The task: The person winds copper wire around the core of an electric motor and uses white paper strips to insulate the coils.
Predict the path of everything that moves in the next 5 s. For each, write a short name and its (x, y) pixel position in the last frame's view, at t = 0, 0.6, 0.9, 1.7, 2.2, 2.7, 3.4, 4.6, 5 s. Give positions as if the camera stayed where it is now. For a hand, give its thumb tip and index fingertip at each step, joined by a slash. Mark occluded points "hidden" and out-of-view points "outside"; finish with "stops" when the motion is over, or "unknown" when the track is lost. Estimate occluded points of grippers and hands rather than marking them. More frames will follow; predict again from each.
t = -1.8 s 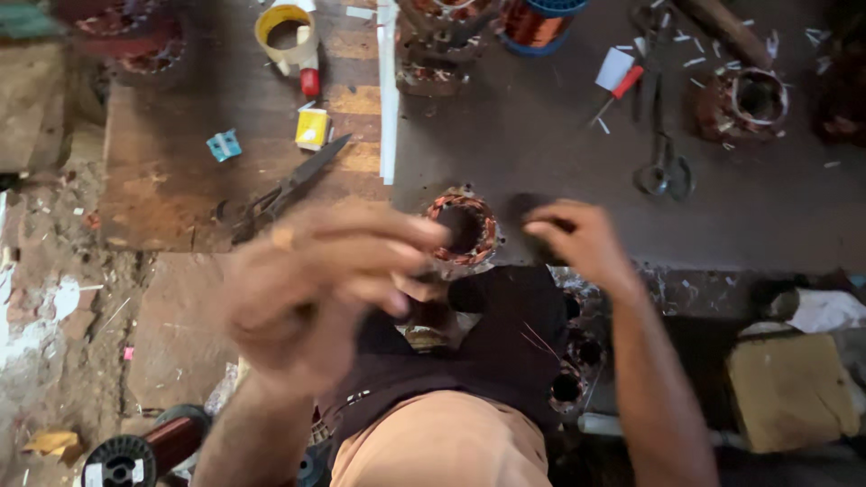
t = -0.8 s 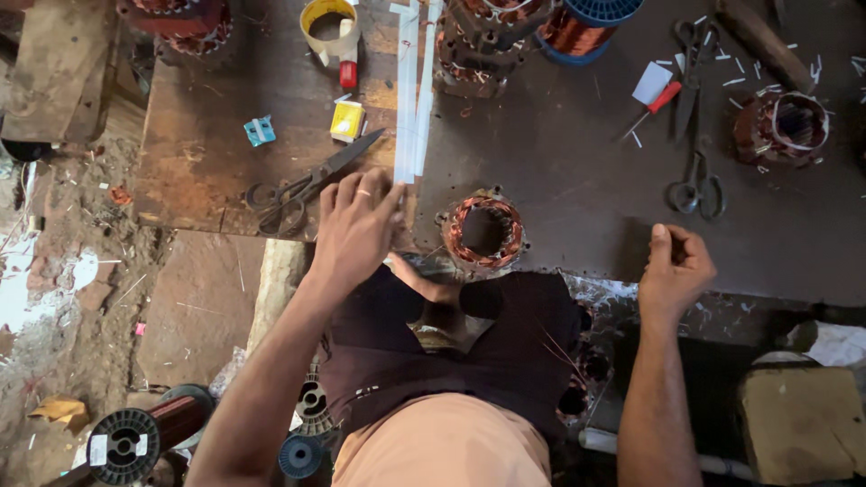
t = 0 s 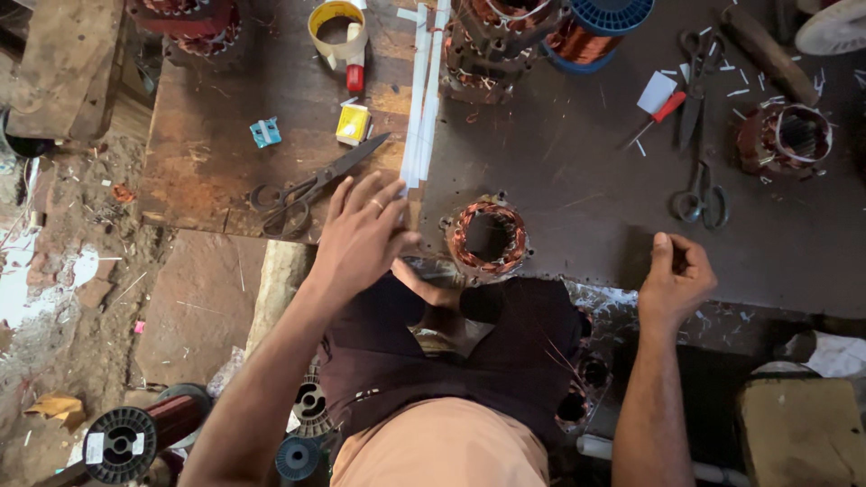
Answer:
white paper strip: (415, 101) (418, 232) (453, 282) (620, 303) (611, 283) (547, 291) (541, 220) (518, 218) (516, 213)
left hand: (414, 236)/(401, 196) (374, 265)/(371, 257) (467, 304)/(452, 295) (479, 362)/(467, 355) (449, 303)/(454, 294) (516, 297)/(519, 287) (468, 288)/(484, 192) (459, 288)/(496, 204) (462, 287)/(498, 204)
right hand: (662, 237)/(664, 237) (680, 246)/(681, 242) (491, 357)/(490, 313) (672, 267)/(682, 261) (673, 272)/(702, 255) (536, 302)/(539, 288) (539, 223)/(536, 209) (517, 229)/(516, 215) (529, 236)/(513, 210)

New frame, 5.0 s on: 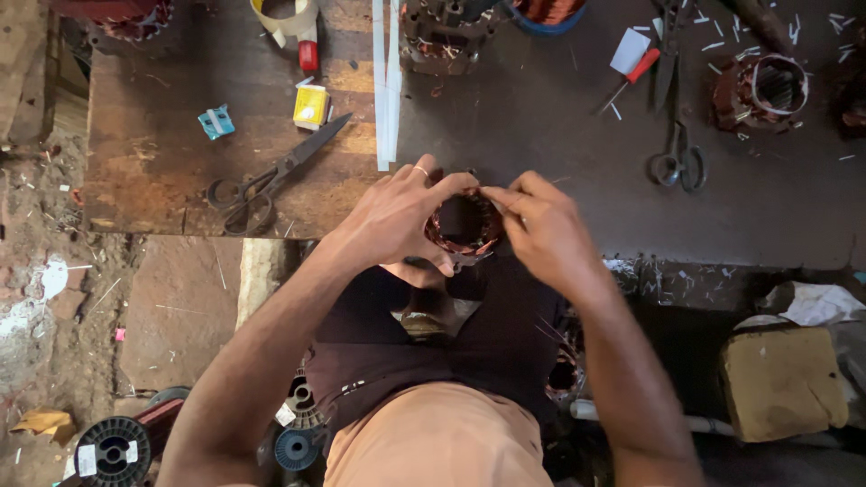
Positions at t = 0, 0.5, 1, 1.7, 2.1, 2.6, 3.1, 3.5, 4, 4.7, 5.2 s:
copper-wound motor stator: (463, 222) (459, 223) (477, 220) (483, 223) (483, 221) (484, 223) (485, 222) (485, 220) (480, 219) stops
white paper strip: (483, 193) (508, 266) (514, 260) (533, 266) (548, 255) (555, 240) (503, 290) (509, 288) (497, 289) hidden hidden
left hand: (440, 271)/(470, 180) (440, 276)/(472, 178) (491, 276)/(463, 180) (486, 272)/(489, 183) (486, 270)/(491, 184) (487, 271)/(493, 183) (488, 257)/(492, 182) (492, 248)/(495, 182) (475, 265)/(506, 179) (467, 258)/(474, 166) (485, 265)/(460, 172)
right hand: (505, 212)/(486, 185) (504, 230)/(499, 212) (521, 209)/(509, 190) (524, 200)/(514, 185) (530, 197)/(511, 183) (527, 196)/(509, 187) (512, 246)/(512, 196) (516, 248)/(514, 195) (511, 233)/(521, 188) (509, 211)/(508, 200) (518, 213)/(507, 191)

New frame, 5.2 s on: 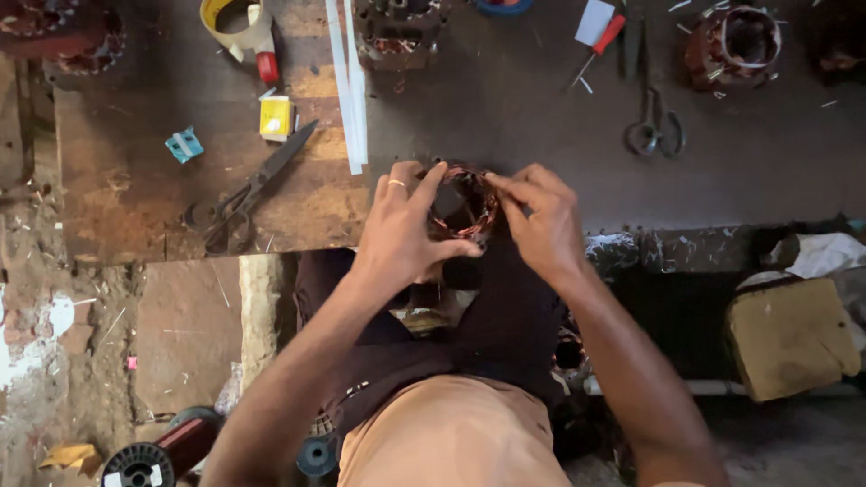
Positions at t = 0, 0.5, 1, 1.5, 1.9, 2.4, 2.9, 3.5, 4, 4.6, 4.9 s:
white paper strip: hidden hidden (494, 257) (467, 274) (514, 236) hidden hidden (510, 223) (481, 245) (487, 229) (489, 221)
left hand: (476, 253)/(440, 163) (499, 194)/(492, 162) (478, 239)/(486, 150) (480, 231)/(494, 156) (451, 244)/(460, 152) (476, 245)/(445, 162) (489, 213)/(485, 172) (470, 247)/(458, 146) (466, 233)/(479, 159) (459, 251)/(455, 158) (469, 238)/(450, 155)
right hand: (504, 197)/(490, 177) (511, 184)/(500, 172) (503, 227)/(493, 183) (491, 230)/(503, 176) (494, 187)/(492, 178) (503, 187)/(491, 170) (496, 195)/(489, 178) (506, 191)/(491, 181) (486, 214)/(490, 168) (501, 191)/(492, 176) (501, 194)/(492, 173)

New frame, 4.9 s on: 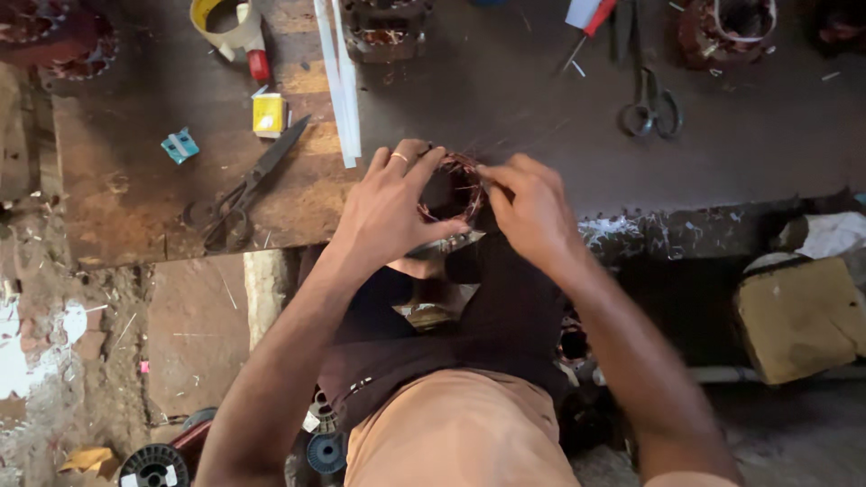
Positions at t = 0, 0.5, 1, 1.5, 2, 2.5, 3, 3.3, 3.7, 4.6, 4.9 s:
copper-wound motor stator: (449, 192) (446, 191) (446, 190) (446, 192) (447, 194) (442, 188) (441, 191) (436, 178) (438, 192) (440, 184) (438, 185)
left hand: (461, 229)/(438, 147) (460, 231)/(434, 148) (459, 232)/(434, 147) (457, 229)/(434, 149) (459, 229)/(435, 150) (499, 174)/(480, 187) (355, 334)/(367, 300) (373, 263)/(355, 246) (469, 161)/(445, 100) (408, 240)/(397, 210) (453, 264)/(466, 253)
right hand: (491, 183)/(481, 162) (488, 178)/(478, 170) (493, 198)/(481, 185) (487, 216)/(475, 201) (493, 224)/(476, 211) (512, 223)/(499, 206) (410, 214)/(449, 118) (362, 188)/(403, 102) (530, 160)/(512, 138) (489, 226)/(496, 206) (435, 213)/(449, 192)

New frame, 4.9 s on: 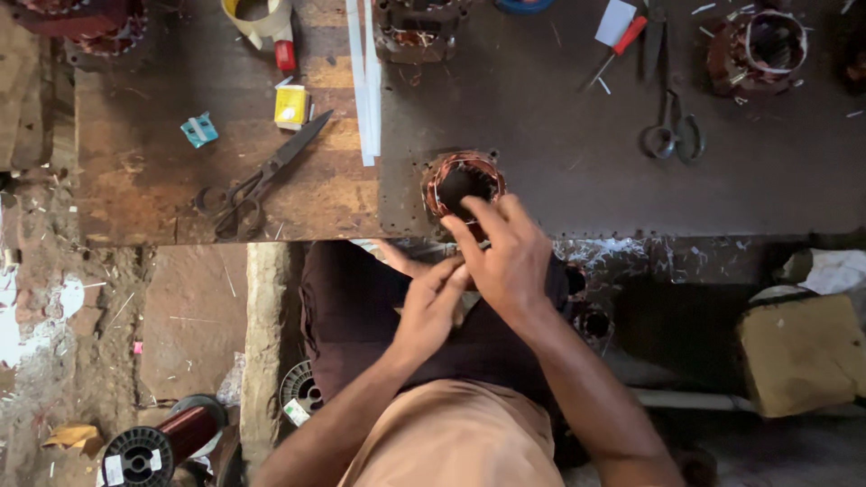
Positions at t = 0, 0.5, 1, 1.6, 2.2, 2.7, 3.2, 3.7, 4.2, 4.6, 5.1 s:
left hand: (463, 272)/(476, 262) (465, 243)/(491, 246) (473, 299)/(481, 292) (480, 303)/(486, 303) (467, 275)/(475, 266) (464, 272)/(473, 260) (449, 284)/(470, 258) (463, 274)/(473, 263) (435, 284)/(435, 279) (439, 289)/(443, 286) (425, 269)/(404, 222)
right hand: (453, 221)/(469, 201) (480, 308)/(482, 294) (477, 280)/(472, 270) (484, 285)/(483, 266) (506, 316)/(507, 307) (471, 292)/(474, 287) (478, 292)/(475, 282) (511, 251)/(507, 235) (498, 258)/(493, 254) (492, 256)/(475, 268) (477, 281)/(482, 252)

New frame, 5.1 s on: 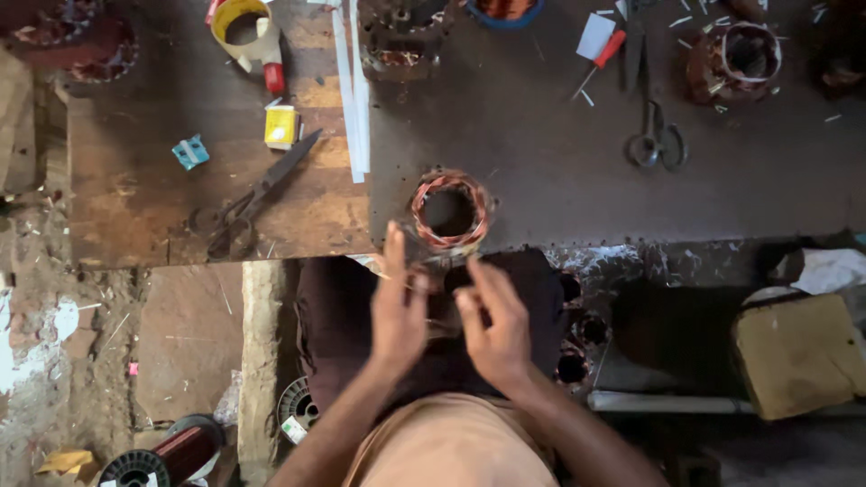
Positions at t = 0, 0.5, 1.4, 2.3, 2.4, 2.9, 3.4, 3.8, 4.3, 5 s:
copper-wound motor stator: (449, 211) (449, 211) (449, 211) (449, 211) (449, 211) (449, 211) (449, 211) (449, 211) (433, 205) (425, 211)
left hand: (418, 276)/(396, 231) (453, 263)/(484, 257) (424, 263)/(450, 268) (436, 290)/(438, 268) (448, 282)/(457, 265) (446, 268)/(453, 260) (436, 288)/(449, 266) (434, 289)/(453, 275) (397, 289)/(388, 257) (424, 265)/(456, 273)
right hand: (470, 287)/(474, 258) (477, 220)/(480, 209) (488, 275)/(480, 274) (467, 312)/(467, 300) (465, 323)/(467, 314) (448, 288)/(449, 283) (448, 287)/(448, 284) (464, 299)/(465, 292) (480, 243)/(479, 223) (467, 229)/(469, 215)

